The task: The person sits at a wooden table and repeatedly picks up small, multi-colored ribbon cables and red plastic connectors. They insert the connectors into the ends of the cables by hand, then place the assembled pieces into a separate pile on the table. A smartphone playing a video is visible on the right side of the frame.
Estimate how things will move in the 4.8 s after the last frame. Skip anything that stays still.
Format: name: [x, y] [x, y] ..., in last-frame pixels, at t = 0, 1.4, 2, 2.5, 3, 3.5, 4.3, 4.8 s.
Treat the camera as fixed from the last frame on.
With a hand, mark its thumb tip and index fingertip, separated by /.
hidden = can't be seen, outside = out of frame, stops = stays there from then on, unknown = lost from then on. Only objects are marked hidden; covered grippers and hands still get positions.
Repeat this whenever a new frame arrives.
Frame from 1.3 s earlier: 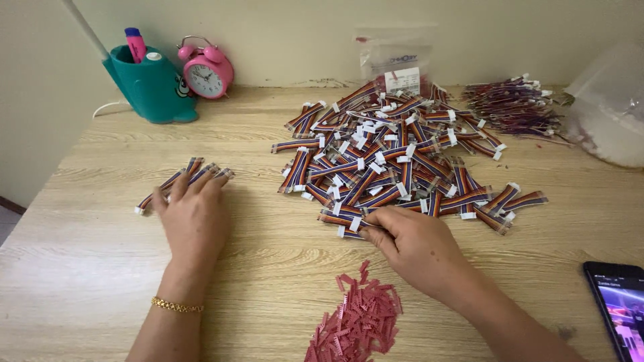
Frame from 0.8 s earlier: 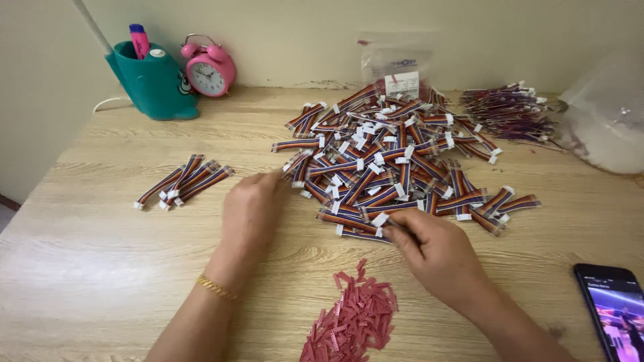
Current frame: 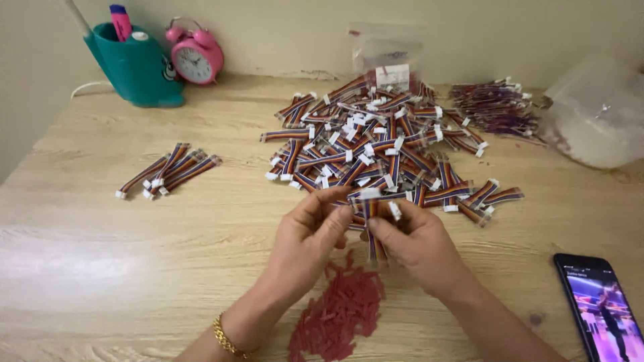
striped ribbon cable with white plug: [370, 199] [363, 206] [353, 206] [365, 213] [367, 177] [363, 176] [362, 186] [364, 188]
striped ribbon cable with white plug: [380, 209] [380, 264] [357, 288] [336, 311] [394, 208] hidden hidden hidden
striped ribbon cable with white plug: [375, 243] hidden [423, 228] stops
heap of red plastic connectors: [339, 311] [339, 311] [348, 287] [320, 302] [344, 288] stops
left hand: [349, 213]/[352, 196] [330, 219]/[333, 206] [325, 217]/[328, 204] [334, 214]/[343, 203] [340, 183]/[344, 172] [333, 178]/[337, 171] [336, 184]/[342, 175] [339, 189]/[340, 181]
right hand: [370, 224]/[370, 216] [359, 275]/[355, 249] [278, 349]/[291, 337] [308, 328]/[309, 279] [374, 210]/[374, 190] [287, 339]/[282, 337] unknown

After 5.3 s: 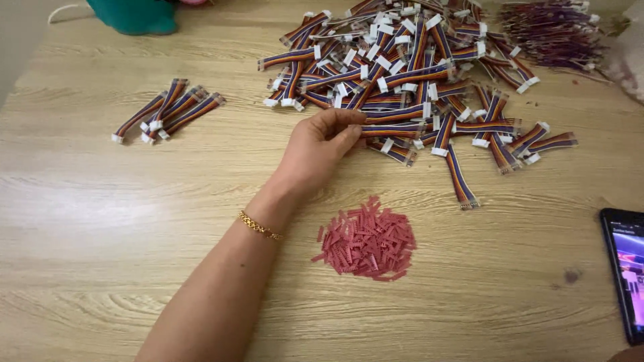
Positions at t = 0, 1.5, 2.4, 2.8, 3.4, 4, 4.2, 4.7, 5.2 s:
striped ribbon cable with white plug: [389, 131] [393, 141] [382, 148] [382, 150] [383, 153] [380, 158] [382, 159] [387, 159] [388, 160]
striped ribbon cable with white plug: hidden [378, 204] [419, 160] [425, 155] [410, 170] [404, 175] [406, 167] [415, 163] [415, 166]
left hand: [359, 129]/[366, 116] [365, 145]/[367, 133] [378, 157]/[380, 140] [382, 158]/[383, 142] [382, 159]/[371, 137] [382, 162]/[376, 135] [375, 162]/[368, 133] stops
right hand: [588, 178]/[586, 150] [394, 208]/[386, 195] [389, 172]/[382, 156] [399, 156]/[392, 151] [393, 178]/[392, 138] [394, 183]/[386, 138] [391, 175]/[385, 145] [391, 169]/[387, 146] [393, 171]/[392, 147]

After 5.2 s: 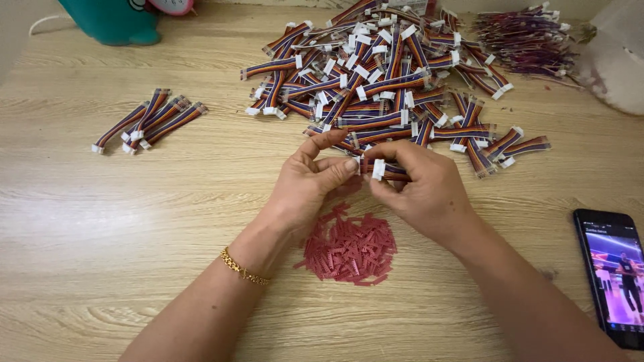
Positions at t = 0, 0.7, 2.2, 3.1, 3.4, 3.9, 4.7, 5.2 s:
striped ribbon cable with white plug: [364, 166] [366, 167] [368, 140] [370, 146] [371, 150] [361, 159] [362, 163] [361, 166]
striped ribbon cable with white plug: [389, 172] [390, 171] [387, 189] [363, 205] [378, 196] [396, 169] [385, 172] [387, 177]
left hand: [354, 164]/[344, 137] [357, 165]/[345, 140] [331, 147]/[324, 131] [335, 148]/[330, 133] [337, 149]/[332, 133] [355, 157]/[347, 140] [358, 162]/[346, 144] [355, 165]/[349, 146]
right hand: [368, 177]/[367, 154] [371, 175]/[364, 153] [372, 201]/[364, 190] [365, 203]/[347, 195] [363, 204]/[351, 190] [375, 166]/[365, 146] [375, 177]/[365, 153] [377, 178]/[362, 152]

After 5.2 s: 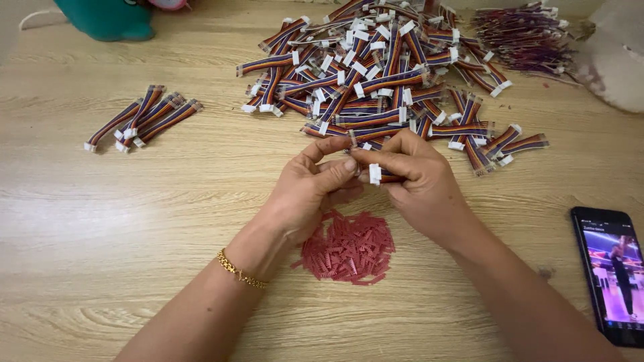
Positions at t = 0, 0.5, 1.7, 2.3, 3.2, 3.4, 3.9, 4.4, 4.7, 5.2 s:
striped ribbon cable with white plug: [358, 165] [359, 159] [332, 109] [169, 133] [159, 135] stops
striped ribbon cable with white plug: [385, 175] [386, 158] [406, 132] [400, 141] [402, 138] [397, 145] [442, 130] [364, 180] [339, 193] [340, 197]
striped ribbon cable with white plug: [371, 119] [371, 119] [371, 119] [371, 119] [386, 117] [385, 128] [392, 130] [338, 99] [340, 110] [342, 118]
left hand: [353, 163]/[347, 144] [348, 159]/[341, 140] [297, 116]/[290, 93] [129, 116]/[131, 101] [375, 169]/[365, 131] [350, 156]/[363, 134] [351, 150]/[346, 125] [298, 121]/[301, 109] [308, 125]/[312, 116] [312, 129]/[316, 120]
right hand: [375, 176]/[360, 150] [370, 171]/[371, 142] [389, 143]/[397, 113] [410, 151]/[396, 107] [372, 148]/[372, 148] [371, 149]/[362, 145] [396, 123]/[396, 139] [347, 179]/[338, 176] [347, 204]/[342, 190] [353, 208]/[341, 191]

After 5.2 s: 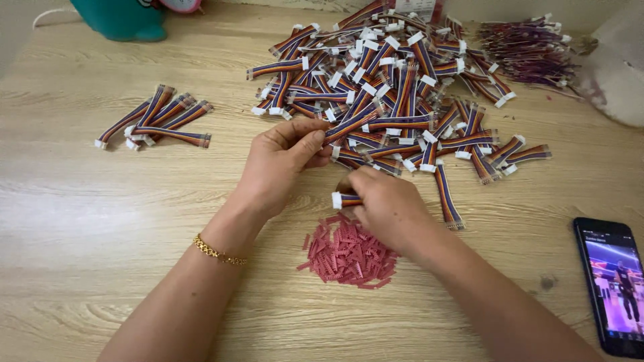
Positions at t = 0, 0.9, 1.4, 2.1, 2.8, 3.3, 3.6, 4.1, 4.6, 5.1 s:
striped ribbon cable with white plug: [346, 200] [388, 167] [392, 172] [367, 215] [397, 166] [393, 166] [399, 162] [398, 163] [427, 146] [419, 147]
striped ribbon cable with white plug: [352, 123] [353, 119] [371, 155] [353, 125] [369, 153] [368, 163] [375, 158] [374, 164] [386, 193] [367, 160]
left hand: [322, 133]/[326, 124] [319, 131]/[323, 122] [338, 150]/[344, 136] [316, 132]/[321, 118] [353, 160]/[355, 151] [359, 170]/[363, 160] [369, 167]/[376, 156] [364, 167]/[372, 159] [361, 190]/[375, 175] [355, 162]/[356, 149]
right hand: [359, 211]/[348, 195] [378, 170]/[369, 163] [400, 192]/[394, 186] [358, 238]/[358, 220] [375, 169]/[368, 166] [373, 165]/[369, 169] [378, 163]/[375, 165] [378, 163]/[372, 167] [394, 147]/[395, 145] [381, 162]/[379, 151]

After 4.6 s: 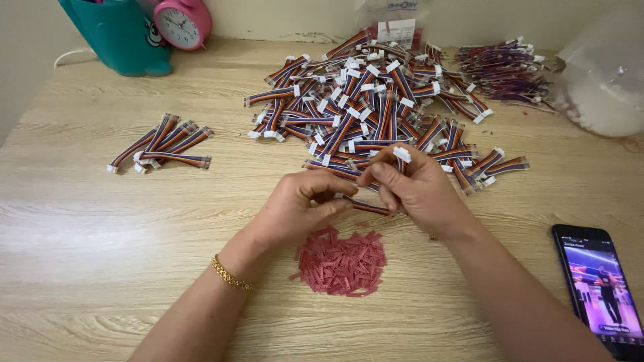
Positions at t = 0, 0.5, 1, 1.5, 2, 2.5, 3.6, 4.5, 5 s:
striped ribbon cable with white plug: [401, 162] [396, 164] [389, 170] [366, 192] [366, 190] [372, 184] [371, 189] [366, 179] [354, 187]
striped ribbon cable with white plug: [366, 206] [351, 176] [351, 175] [349, 178] [345, 180] [350, 182] [350, 182] [346, 178] [346, 183]
left hand: [345, 204]/[357, 190] [341, 179]/[341, 166] [344, 174]/[343, 161] [346, 182]/[335, 157] [340, 182]/[335, 156] [341, 180]/[331, 156] [343, 179]/[336, 161] [338, 176]/[329, 157] [344, 179]/[338, 163]
right hand: [372, 164]/[373, 162] [362, 178]/[361, 168] [361, 175]/[360, 167] [364, 201]/[355, 148] [353, 195]/[343, 170] [358, 190]/[351, 166] [356, 192]/[347, 169] [356, 186]/[357, 165] [352, 189]/[347, 176]

